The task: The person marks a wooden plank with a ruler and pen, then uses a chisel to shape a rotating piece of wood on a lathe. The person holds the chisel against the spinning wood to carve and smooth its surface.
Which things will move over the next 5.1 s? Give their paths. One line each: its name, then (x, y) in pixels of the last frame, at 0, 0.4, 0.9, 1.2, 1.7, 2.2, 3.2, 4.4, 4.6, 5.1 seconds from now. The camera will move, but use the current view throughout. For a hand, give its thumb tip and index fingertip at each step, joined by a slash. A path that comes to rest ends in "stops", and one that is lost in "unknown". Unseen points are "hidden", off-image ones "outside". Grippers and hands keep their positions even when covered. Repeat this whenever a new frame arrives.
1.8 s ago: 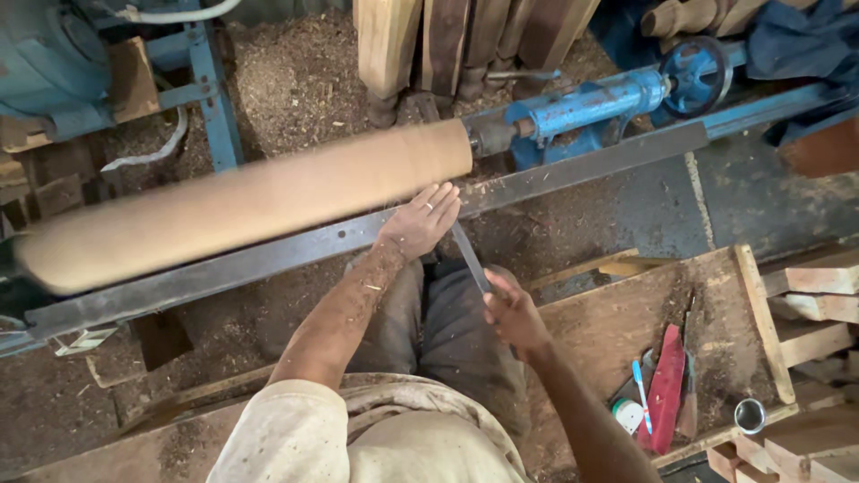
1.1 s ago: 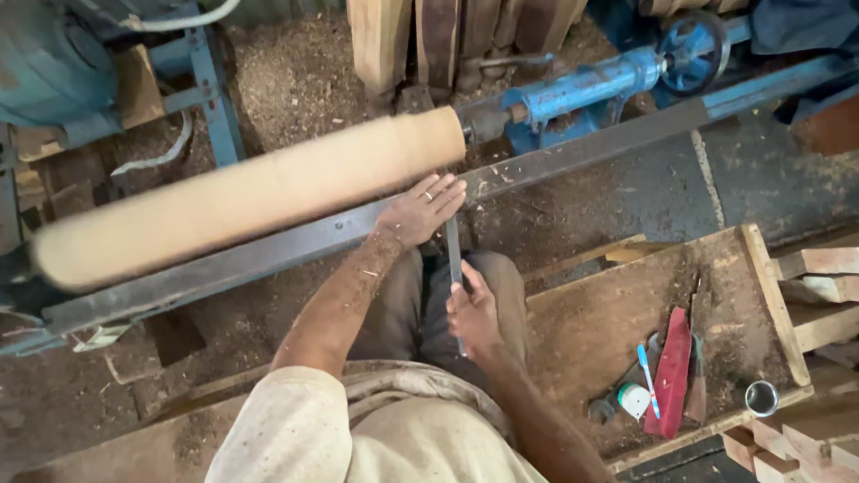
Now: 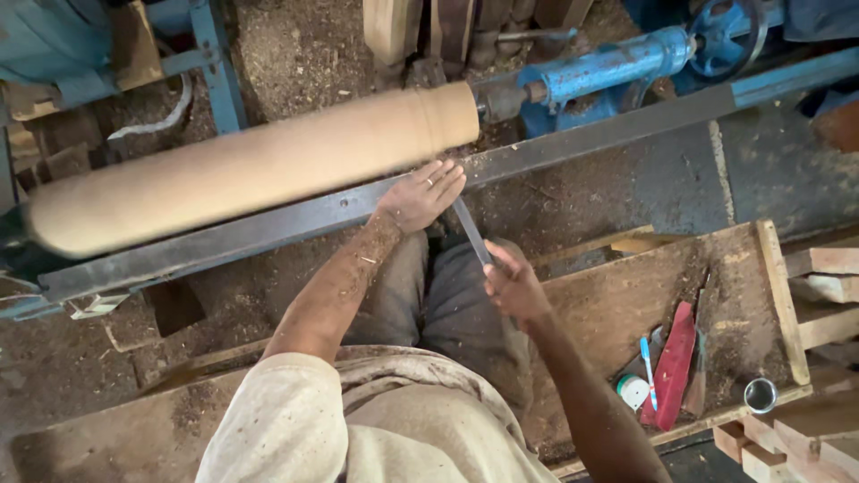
long flat steel chisel: (474, 237) (466, 240) (544, 218) (415, 259) (464, 222) (463, 221) (469, 230) (463, 240) stops
left hand: (449, 198)/(464, 173) (446, 196)/(466, 168) (467, 250)/(499, 229) (486, 272)/(505, 235) (440, 184)/(462, 156) (439, 183)/(457, 155) (431, 201)/(449, 178) (430, 209)/(451, 185) (429, 207)/(446, 185) (429, 203)/(442, 180)
right hand: (487, 269)/(483, 244) (471, 267)/(469, 243) (536, 268)/(546, 245) (461, 295)/(456, 288) (476, 257)/(472, 230) (474, 260)/(471, 233) (488, 266)/(479, 240) (483, 281)/(477, 253) (482, 277)/(475, 248) (482, 270)/(474, 242)

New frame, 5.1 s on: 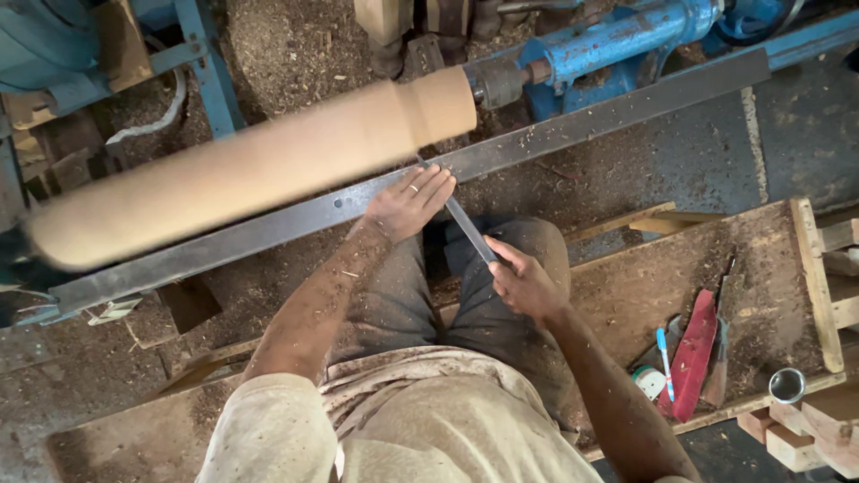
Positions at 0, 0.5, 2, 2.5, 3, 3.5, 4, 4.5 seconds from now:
long flat steel chisel: (471, 233) (470, 226) (468, 233) (474, 224) (468, 230) (442, 264) (508, 231) (506, 214)
left hand: (438, 202)/(450, 179) (435, 196)/(448, 171) (442, 193)/(456, 166) (442, 187)/(455, 160) (450, 192)/(480, 165) (471, 276)/(457, 263) (480, 196)/(492, 167) (486, 173)/(503, 141)
right hand: (491, 267)/(484, 239) (488, 262)/(482, 233) (475, 263)/(473, 234) (489, 255)/(484, 228) (468, 256)/(475, 229) (493, 281)/(480, 247) (506, 247)/(505, 244) (508, 238)/(507, 209)

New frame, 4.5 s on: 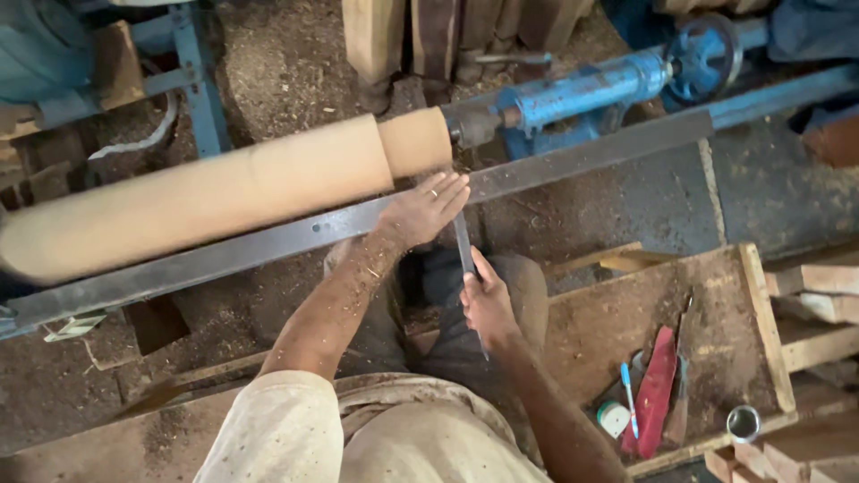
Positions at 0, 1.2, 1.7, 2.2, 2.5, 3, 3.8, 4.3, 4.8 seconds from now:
long flat steel chisel: (466, 255) (456, 250) (465, 244) (467, 242) (450, 253) (463, 243) (444, 252) (473, 245) (487, 234)
left hand: (447, 216)/(464, 188) (448, 207)/(464, 181) (438, 215)/(447, 186) (439, 209)/(446, 183) (439, 207)/(454, 181) (431, 214)/(437, 186) (442, 208)/(461, 182) stops
right hand: (468, 278)/(469, 250) (454, 270)/(459, 247) (475, 271)/(474, 244) (474, 263)/(471, 238) (447, 267)/(453, 243) (474, 264)/(468, 238) (439, 262)/(446, 239) (475, 270)/(476, 247) (497, 260)/(489, 238)

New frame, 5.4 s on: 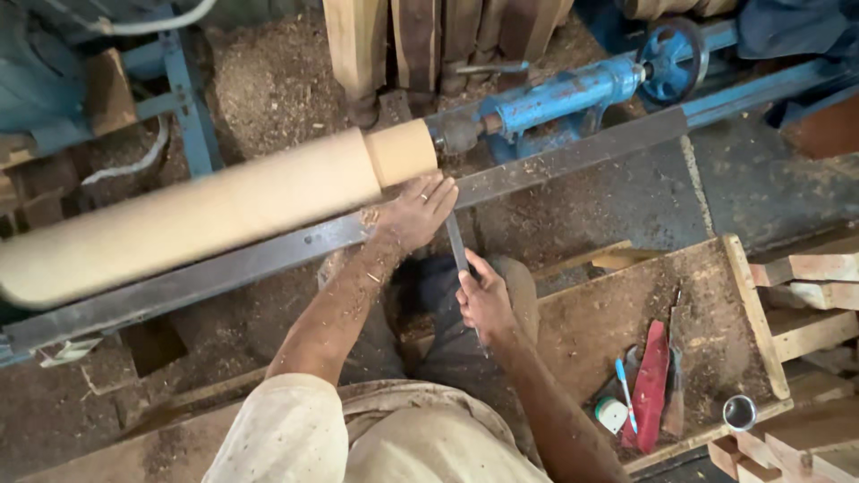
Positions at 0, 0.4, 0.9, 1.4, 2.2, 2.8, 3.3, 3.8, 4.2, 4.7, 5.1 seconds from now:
long flat steel chisel: (460, 258) (489, 249) (483, 252) (477, 252) (475, 255) (471, 253) (470, 250) (488, 254) (487, 245) (471, 252) (477, 250)
left hand: (440, 216)/(451, 186) (455, 214)/(464, 187) (458, 212)/(468, 184) (454, 210)/(465, 184) (458, 216)/(467, 183) (454, 220)/(463, 182) (457, 221)/(463, 179) (457, 229)/(473, 204) (452, 219)/(466, 193) stops
right hand: (460, 274)/(460, 252) (495, 267)/(486, 246) (485, 270)/(483, 248) (479, 271)/(478, 249) (476, 271)/(476, 248) (472, 269)/(471, 245) (470, 265)/(470, 243) (495, 274)/(489, 251) (498, 264)/(491, 244) (472, 272)/(469, 251) (481, 273)/(477, 251)

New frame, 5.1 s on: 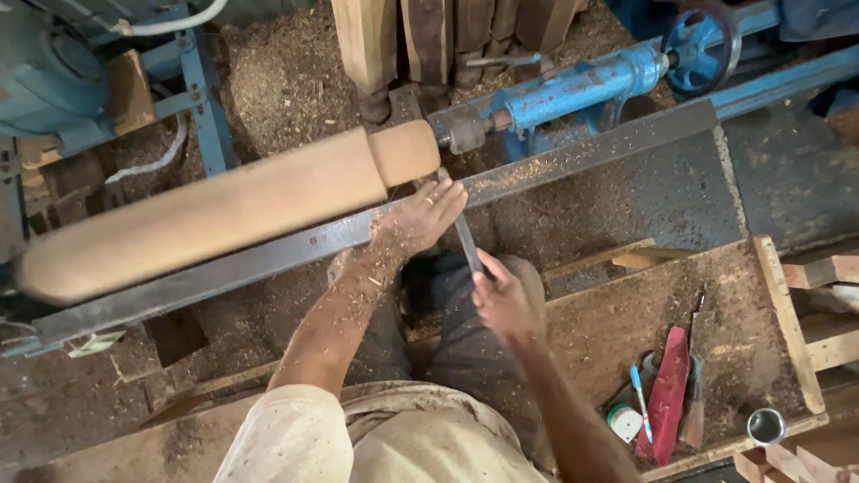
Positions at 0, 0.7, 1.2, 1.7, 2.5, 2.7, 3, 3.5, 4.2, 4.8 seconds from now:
long flat steel chisel: (471, 252) (475, 253) (468, 252) (463, 252) (465, 249) (466, 250) (469, 248) (502, 253) (451, 237) (446, 268)
left hand: (447, 217)/(461, 192) (448, 212)/(461, 187) (453, 215)/(461, 183) (453, 214)/(461, 181) (454, 214)/(464, 178) (454, 214)/(463, 179) (459, 214)/(465, 175) (457, 243)/(454, 204) (452, 260)/(467, 273) (425, 232)/(435, 214)
right hand: (475, 275)/(473, 252) (478, 271)/(475, 249) (470, 268)/(470, 245) (464, 267)/(467, 245) (464, 265)/(467, 242) (465, 264)/(467, 242) (468, 258)/(469, 236) (494, 275)/(503, 250) (459, 317)/(482, 291) (460, 305)/(455, 298)

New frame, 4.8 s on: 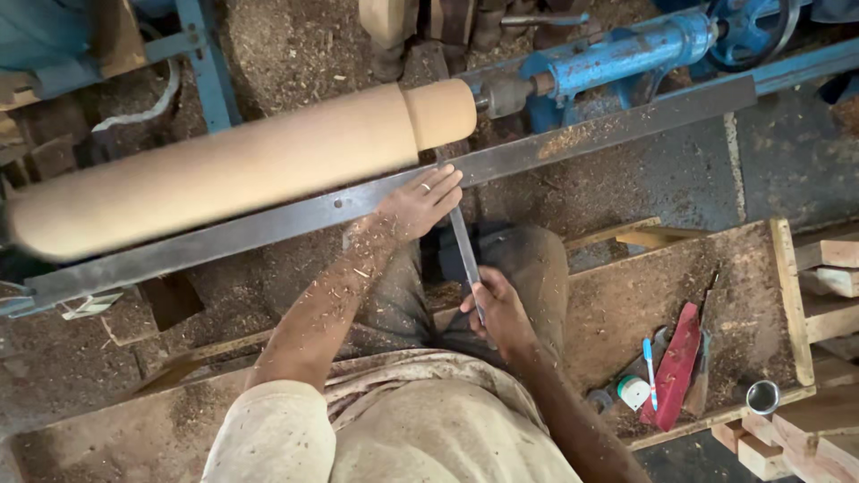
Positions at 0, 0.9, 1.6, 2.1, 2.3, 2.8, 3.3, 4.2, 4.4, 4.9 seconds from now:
long flat steel chisel: (464, 247) (467, 242) (466, 243) (478, 238) (484, 235) (481, 236) (469, 242) (491, 231) (471, 239) (475, 239)
left hand: (445, 209)/(456, 190) (439, 196)/(452, 176) (444, 197)/(458, 177) (448, 189)/(461, 173) (440, 191)/(463, 170) (442, 192)/(465, 170) (448, 194)/(467, 174) (447, 187)/(470, 162) stops
right hand: (477, 284)/(470, 277) (472, 272)/(471, 243) (468, 276)/(469, 247) (481, 264)/(480, 234) (487, 263)/(485, 232) (485, 264)/(483, 235) (471, 274)/(473, 245) (500, 255)/(495, 226) (473, 267)/(475, 239) (473, 268)/(476, 239)

